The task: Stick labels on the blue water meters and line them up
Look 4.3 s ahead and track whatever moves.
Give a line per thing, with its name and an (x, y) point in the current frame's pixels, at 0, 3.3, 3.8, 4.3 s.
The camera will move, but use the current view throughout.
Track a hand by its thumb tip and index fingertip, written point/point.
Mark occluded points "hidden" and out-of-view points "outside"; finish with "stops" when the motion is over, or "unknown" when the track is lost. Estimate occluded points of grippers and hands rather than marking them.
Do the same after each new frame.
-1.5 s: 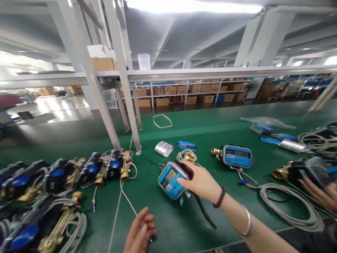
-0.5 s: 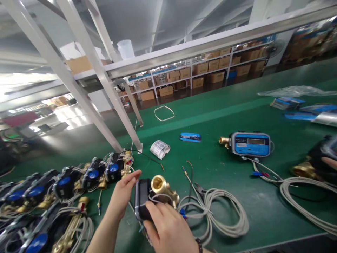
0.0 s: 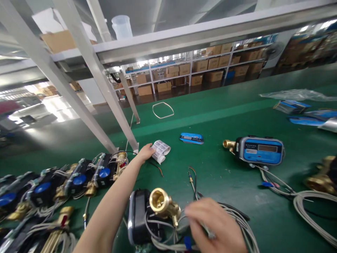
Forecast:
roll of white labels: (161, 150) outside outside outside
right hand: (192, 219)/(181, 217) outside unknown

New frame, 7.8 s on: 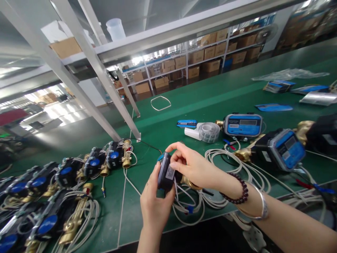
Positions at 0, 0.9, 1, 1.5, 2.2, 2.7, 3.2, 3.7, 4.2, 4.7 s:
blue water meter with brass pipe and cables: (168, 174) (167, 174) (169, 175) (129, 185) (167, 184) (168, 187) (167, 171) (170, 166) stops
dark-handled cutters: (190, 153) (190, 153) (190, 153) (190, 153) (190, 153) (190, 153) (190, 153) (190, 153) (188, 148) (219, 174)
small printed label: (171, 173) (171, 174) (171, 172) (126, 177) hidden hidden hidden hidden hidden hidden
left hand: (169, 182)/(159, 164) (168, 184)/(159, 164) (167, 185)/(159, 164) (127, 187)/(104, 181) (188, 207)/(197, 197) (162, 204)/(142, 183) (170, 228)/(166, 210) (169, 189)/(170, 188) unknown
right hand: (172, 164)/(165, 155) (173, 172)/(162, 156) (169, 181)/(161, 150) (188, 194)/(179, 171) (180, 169)/(174, 170) (180, 171)/(172, 168) (181, 157)/(174, 162) (189, 161)/(193, 146) (190, 153)/(190, 149) (217, 173)/(206, 163)

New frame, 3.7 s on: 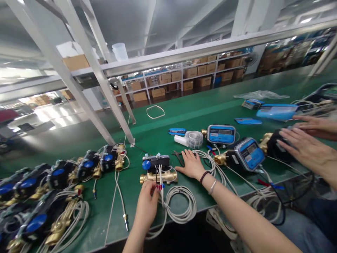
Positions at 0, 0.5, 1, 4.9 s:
blue water meter with brass pipe and cables: (246, 155) (246, 155) (246, 155) (186, 195)
dark-handled cutters: (178, 157) (175, 154) (193, 173) hidden
right hand: (176, 166)/(180, 153) (176, 159)/(177, 155) (192, 171)/(186, 165) (204, 184)/(206, 182)

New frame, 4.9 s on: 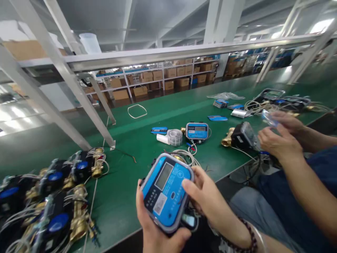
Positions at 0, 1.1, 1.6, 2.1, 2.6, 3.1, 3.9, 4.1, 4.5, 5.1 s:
blue water meter with brass pipe and cables: (167, 193) (145, 183) (138, 185) (138, 185) (138, 185) (138, 185) (138, 185) (149, 181) (148, 183) (142, 185)
roll of white labels: (172, 138) (173, 134) (175, 133) (163, 157) (166, 168) (173, 174) (164, 165) (171, 138) (179, 140) (178, 140)
small printed label: hidden hidden hidden hidden hidden hidden (173, 151) (173, 117) (167, 134) (161, 169)
left hand: (180, 230)/(135, 188) (130, 176)/(128, 174) (133, 170)/(131, 164) (159, 162)/(162, 164) (165, 177)/(166, 175) (171, 177)/(171, 176) (158, 175)/(157, 168) (154, 178)/(149, 162) (153, 177)/(153, 166) (141, 197)/(132, 181)
right hand: (183, 179)/(186, 176) (179, 143)/(175, 138) (180, 138)/(179, 140) (178, 170)/(174, 168) (178, 171)/(176, 167) (183, 170)/(177, 167) (179, 166)/(177, 153) (178, 135)/(169, 123) (172, 144)/(165, 139) (162, 163)/(160, 150)

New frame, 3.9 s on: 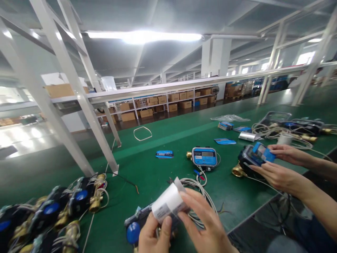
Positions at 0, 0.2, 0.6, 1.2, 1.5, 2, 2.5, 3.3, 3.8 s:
blue water meter with brass pipe and cables: (137, 225) (153, 222) (152, 223) (145, 228) (142, 228) (142, 227) (143, 228) stops
roll of white labels: (170, 202) (177, 167) (186, 168) stops
small printed label: (179, 184) (178, 144) (172, 160) (166, 207) (150, 227) (148, 223) (151, 224) (149, 227) (149, 226)
left hand: (164, 213)/(162, 203) (158, 217)/(154, 194) (157, 215)/(158, 200) (143, 246)/(134, 220) (140, 247)/(130, 221) (140, 250)/(130, 224) (141, 251)/(130, 226) stops
right hand: (188, 204)/(184, 188) (184, 163)/(174, 150) (178, 171)/(171, 166) (168, 199)/(166, 181) (154, 216)/(153, 193) (153, 213)/(151, 194) (156, 212)/(154, 195) (156, 215)/(152, 198) (159, 215)/(153, 199)

